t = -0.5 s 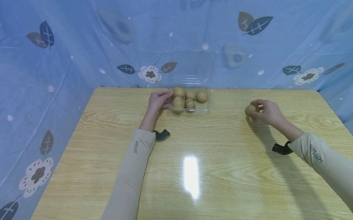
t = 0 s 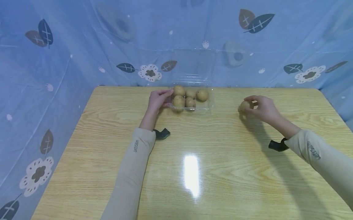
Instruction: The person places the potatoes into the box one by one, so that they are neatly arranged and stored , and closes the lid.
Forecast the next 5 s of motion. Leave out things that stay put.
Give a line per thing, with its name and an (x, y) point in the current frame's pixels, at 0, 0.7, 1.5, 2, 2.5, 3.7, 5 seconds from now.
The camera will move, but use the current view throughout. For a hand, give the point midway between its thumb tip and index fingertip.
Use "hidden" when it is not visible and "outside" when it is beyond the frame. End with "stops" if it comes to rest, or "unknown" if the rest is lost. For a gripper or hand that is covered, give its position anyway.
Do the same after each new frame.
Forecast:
round brown potato: (244, 107) (219, 98) (201, 100) (200, 101) (199, 101) (200, 102) (202, 103)
right hand: (246, 105) (219, 99) (199, 99) (199, 100) (199, 101) (199, 100) (216, 80)

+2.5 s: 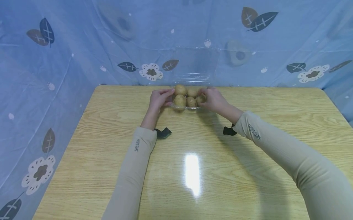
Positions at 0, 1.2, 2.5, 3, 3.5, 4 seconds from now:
left hand: (174, 89) (174, 89) (173, 87) (170, 51) (172, 81) (170, 102)
right hand: (200, 100) (200, 100) (218, 79) (222, 57) (222, 81) (218, 102)

